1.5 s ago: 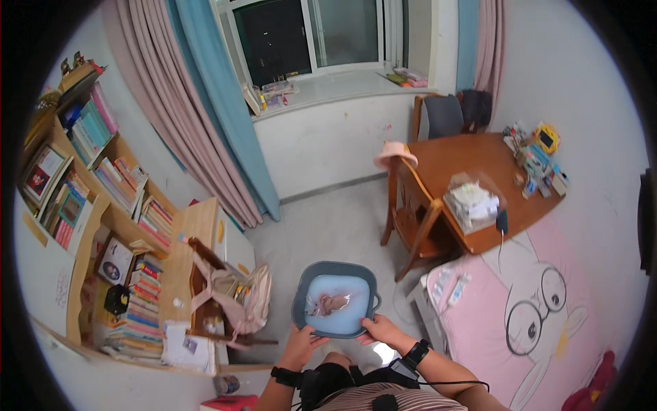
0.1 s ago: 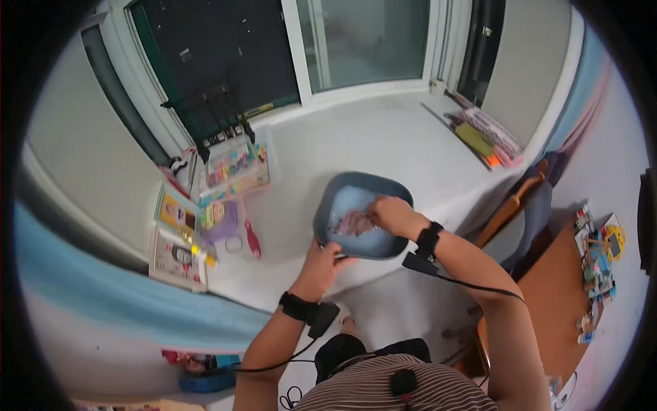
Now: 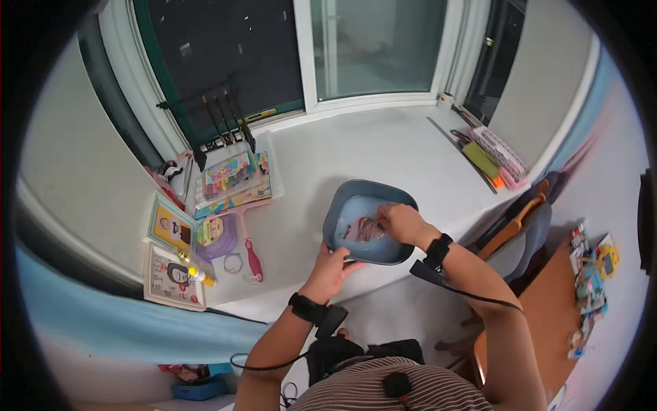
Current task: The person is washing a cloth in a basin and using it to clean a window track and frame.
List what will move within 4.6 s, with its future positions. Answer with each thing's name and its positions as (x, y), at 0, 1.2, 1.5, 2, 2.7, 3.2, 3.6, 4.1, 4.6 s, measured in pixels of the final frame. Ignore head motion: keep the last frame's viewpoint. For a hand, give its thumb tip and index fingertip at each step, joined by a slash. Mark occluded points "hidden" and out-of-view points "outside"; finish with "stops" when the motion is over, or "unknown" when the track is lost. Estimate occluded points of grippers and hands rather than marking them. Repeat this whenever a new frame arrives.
blue-gray plastic basin: (371, 222) (356, 181) stops
pink and gray cloth: (364, 229) (355, 162) (354, 168) (357, 172) (359, 164) (362, 163) (360, 163) (360, 167) (365, 171)
left hand: (350, 249)/(344, 232) (355, 175)/(343, 160) (358, 174)/(348, 165) (361, 176)/(359, 169) (362, 172)/(361, 165) (360, 184)/(356, 175) (357, 186)/(355, 179) (359, 185)/(355, 177) (362, 180)/(356, 172)
right hand: (384, 221)/(384, 218) (364, 143)/(357, 146) (358, 148)/(348, 158) (354, 162)/(357, 160) (357, 156)/(356, 154) (352, 159)/(355, 168) (355, 159)/(356, 170) (356, 158)/(358, 166) (358, 157)/(359, 166)

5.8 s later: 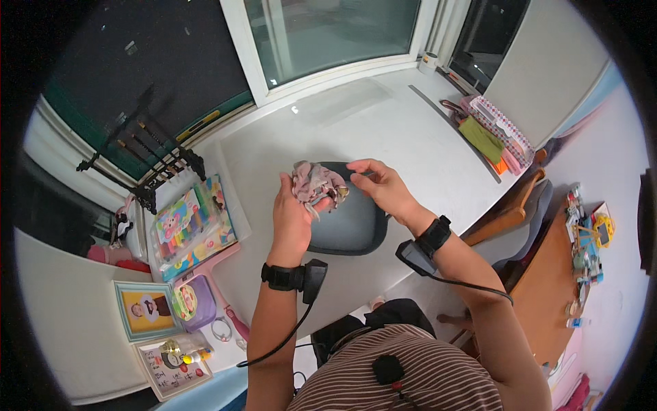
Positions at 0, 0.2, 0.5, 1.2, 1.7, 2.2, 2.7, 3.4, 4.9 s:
pink and gray cloth: (317, 185) (330, 177) (370, 193) (468, 222) (482, 205) (488, 213) (502, 198) (514, 176) (501, 183)
left hand: (287, 172)/(309, 167) (298, 161)/(315, 158) (299, 171)/(312, 171) (416, 253)/(413, 238) (415, 258)/(408, 234) (427, 258)/(411, 233) (417, 259)/(403, 238) (388, 264)/(394, 241) (412, 261)/(403, 238)
right hand: (351, 182)/(347, 170) (349, 195)/(346, 177) (427, 207)/(422, 194) (458, 227)/(468, 218) (474, 203)/(488, 202) (475, 203)/(495, 201) (493, 189)/(507, 188) (512, 170)/(519, 170) (497, 183)/(508, 178)

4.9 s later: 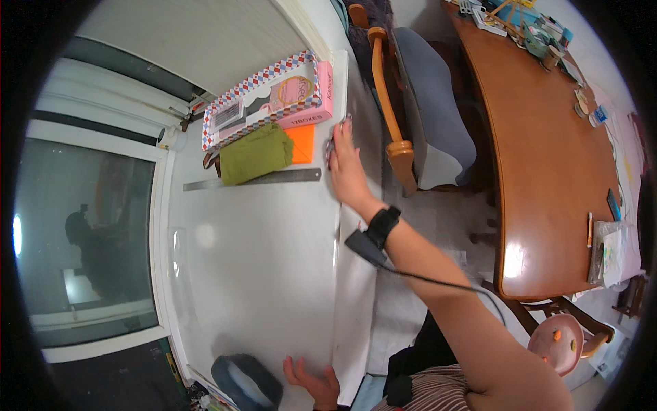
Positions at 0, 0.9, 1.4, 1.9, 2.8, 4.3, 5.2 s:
pink and gray cloth: (338, 146) (344, 377) (362, 355) (331, 343) (331, 367) outside outside
left hand: (327, 366)/(299, 362) (335, 384)/(324, 370) (365, 380)/(357, 360) outside outside outside outside
right hand: (333, 155)/(338, 126) (354, 374)/(329, 369) (371, 348)/(357, 339) (328, 355)/(326, 349) (333, 375)/(330, 369) outside outside

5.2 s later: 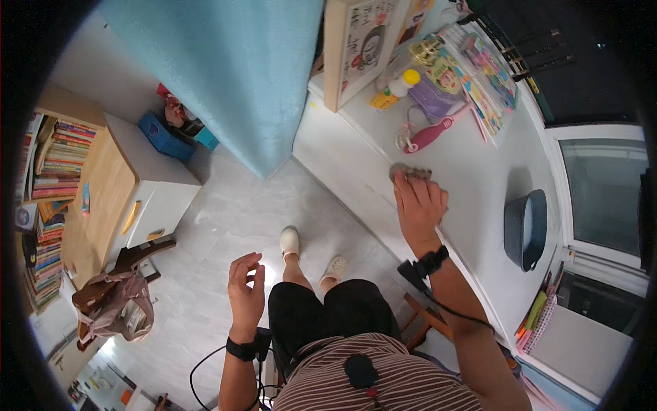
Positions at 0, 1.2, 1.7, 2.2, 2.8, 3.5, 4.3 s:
pink and gray cloth: (411, 178) (369, 125) (449, 233) (488, 334) (477, 318) (465, 302) (445, 325)
left hand: (262, 267)/(261, 257) (262, 251)/(261, 241) (304, 265)/(305, 254) (332, 264)/(334, 253) (446, 331)/(460, 320) (456, 353)/(479, 341) (393, 307)/(389, 296)
right hand: (395, 181)/(394, 169) (362, 135)/(357, 122) (446, 241)/(445, 233) (491, 330)/(490, 330) (497, 319)/(489, 299) (486, 276)/(462, 269) (500, 305)/(453, 286)

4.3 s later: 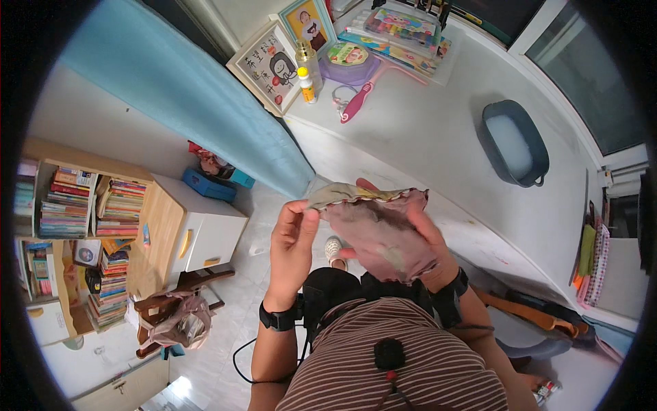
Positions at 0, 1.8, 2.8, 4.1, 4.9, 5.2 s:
pink and gray cloth: (377, 227) (208, 339) (204, 351) hidden hidden hidden
wooden chair with slatted back: hidden (381, 381) (381, 381) (341, 392) (332, 362) (330, 336)
pink hat with carrot decorations: hidden (379, 403) (379, 403) (366, 390) (311, 364) (298, 335)
left hand: (311, 211)/(316, 208) (210, 338)/(215, 331) (198, 339)/(211, 343) (373, 363)/(367, 360) (305, 323)/(305, 323) (285, 300)/(288, 301)
right hand: (426, 189)/(363, 185) (213, 341)/(216, 330) outside outside (313, 410)/(306, 410) (326, 399)/(320, 398)

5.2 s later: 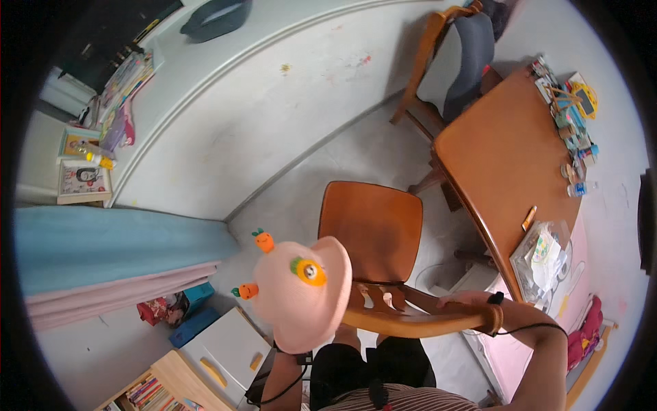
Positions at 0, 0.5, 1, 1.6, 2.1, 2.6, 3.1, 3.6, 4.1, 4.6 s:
pink and gray cloth: hidden hidden (279, 320) (368, 343) (386, 345) (401, 346) (402, 340) (302, 293) (166, 197) (165, 81)
wooden chair with slatted back: (370, 272) (303, 251) (314, 251) (328, 249) (301, 203) (307, 219) (287, 231) (200, 148) stops
pink hat with carrot decorations: (301, 293) (216, 303) (236, 325) (241, 328) (241, 328) (241, 328) (241, 328) (241, 328) hidden hidden
left hand: (293, 299)/(302, 298) (254, 306)/(264, 303) (254, 328)/(261, 325) (325, 326)/(343, 319) (356, 305)/(368, 313) (367, 331)/(362, 335) (370, 331)/(369, 340) (312, 292)/(317, 306) (156, 188)/(168, 196) (164, 75)/(166, 86)
right hand: (441, 307)/(437, 314) (374, 256)/(376, 263) (372, 266)/(382, 273) (382, 147)/(375, 142) (298, 9)/outside (294, 18)/(291, 7) (296, 20)/(290, 10) (312, 22)/(301, 13) (313, 31)/(304, 23) (311, 31)/(302, 22)

